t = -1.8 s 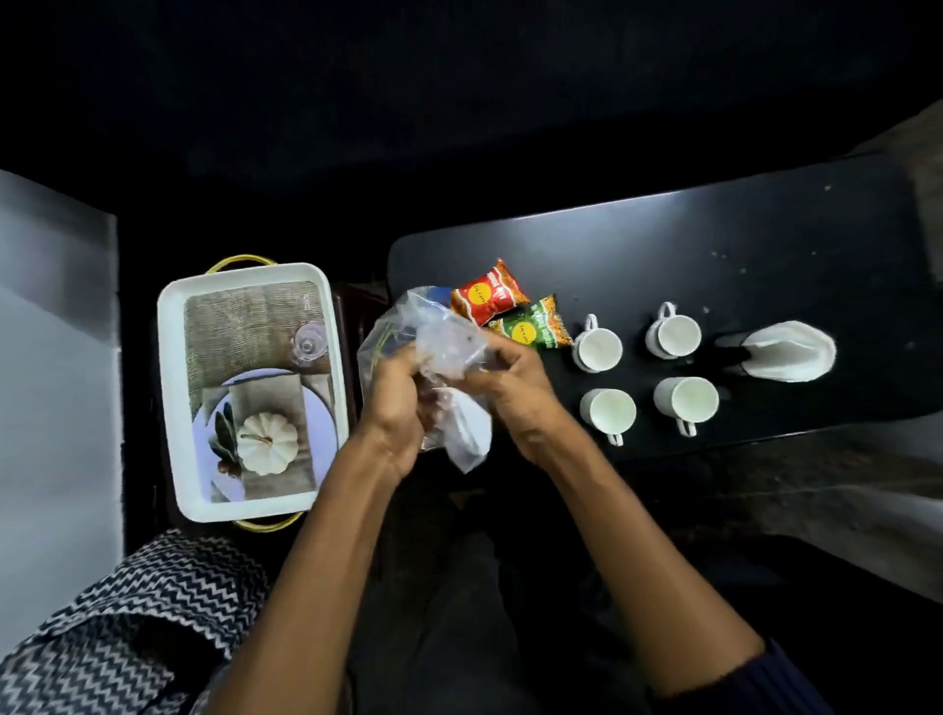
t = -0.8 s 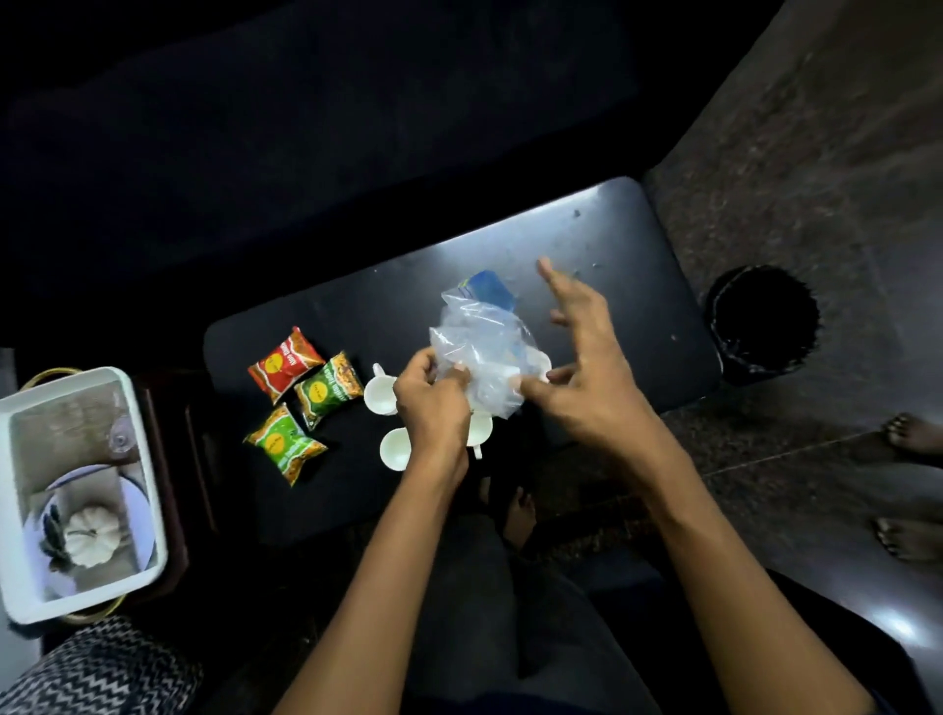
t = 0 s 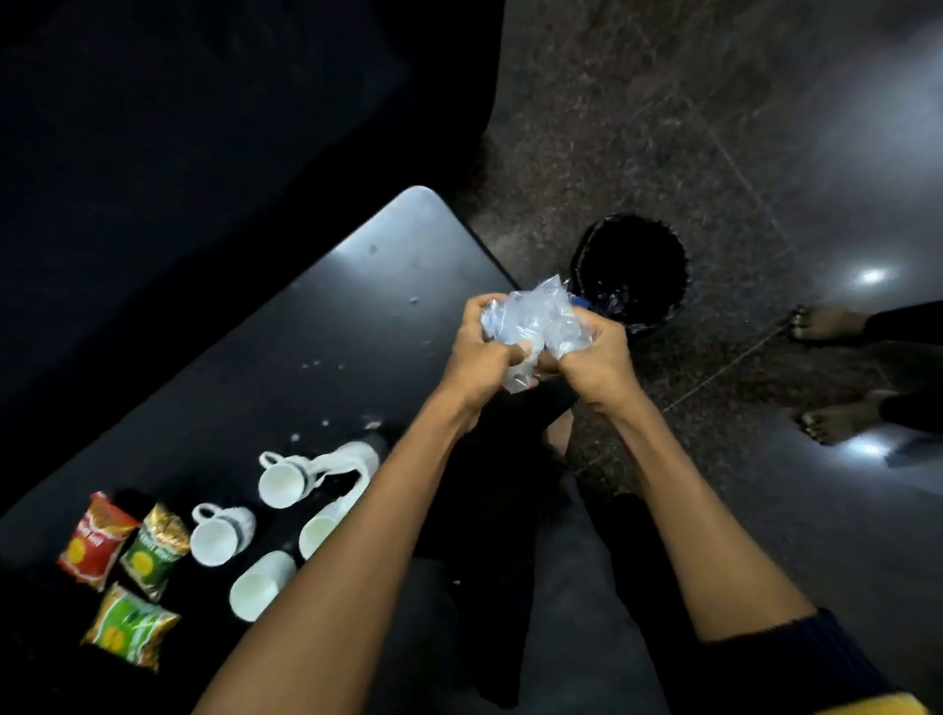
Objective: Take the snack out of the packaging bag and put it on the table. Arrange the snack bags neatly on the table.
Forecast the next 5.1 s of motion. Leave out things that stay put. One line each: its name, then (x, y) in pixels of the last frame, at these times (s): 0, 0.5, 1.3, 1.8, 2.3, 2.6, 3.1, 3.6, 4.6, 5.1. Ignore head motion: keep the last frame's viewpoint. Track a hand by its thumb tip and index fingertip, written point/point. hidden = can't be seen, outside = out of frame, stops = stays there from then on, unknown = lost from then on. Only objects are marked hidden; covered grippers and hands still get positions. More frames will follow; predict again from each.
clear plastic zip bag: (533, 324) (617, 276) (612, 275) (612, 283) (612, 283) (612, 283) hidden hidden hidden hidden
red snack packet: (97, 541) (97, 541) (97, 541) (97, 541) (97, 541) (97, 541) (97, 541) (83, 553) (145, 459) (136, 470)
light green snack packet: (131, 627) (131, 627) (131, 627) (131, 627) (131, 627) (131, 627) (131, 627) (100, 643) (24, 680) (24, 680)
left hand: (520, 355)/(513, 307) (627, 279)/(608, 251) (619, 281)/(603, 268) (578, 249)/(585, 255) (307, 433)/(320, 424) (178, 572)/(181, 547) (109, 625)/(107, 593) (89, 654)/(64, 648) (182, 554)/(117, 540) (170, 559)/(112, 543)
right hand: (529, 358)/(531, 325) (632, 281)/(632, 264) (616, 290)/(611, 284) (579, 258)/(570, 262) (301, 455)/(303, 446) (152, 594)/(154, 574) (93, 632)/(104, 595) (79, 572)/(42, 528) (107, 497)/(165, 442) (108, 506)/(165, 446)

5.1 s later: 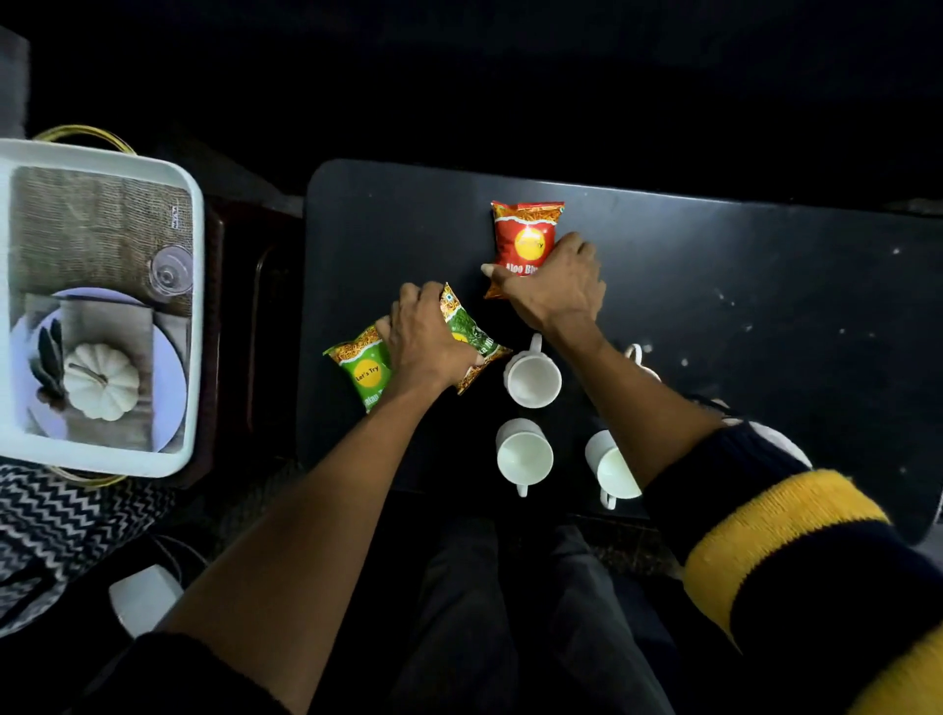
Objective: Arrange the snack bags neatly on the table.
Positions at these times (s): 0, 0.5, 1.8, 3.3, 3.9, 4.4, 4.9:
red snack packet: (525, 248) (527, 249) (527, 249) (527, 249) (534, 250) (514, 247) (498, 252)
dark green snack packet: (463, 338) (491, 309) (630, 255) (631, 256) (631, 256) (631, 256) (606, 258)
light green snack packet: (367, 369) (367, 369) (383, 368) (717, 288) (738, 267) stops
left hand: (487, 358)/(438, 289) (507, 335)/(486, 248) (414, 358)/(335, 356) (686, 334)/(661, 275) (547, 292)/(538, 210) (528, 282)/(511, 203) (513, 290)/(493, 212)
right hand: (491, 262)/(559, 249) (507, 319)/(505, 278) (622, 256)/(641, 248) (698, 326)/(739, 269) (728, 283)/(762, 251) (729, 273)/(793, 211) (605, 297)/(600, 221)

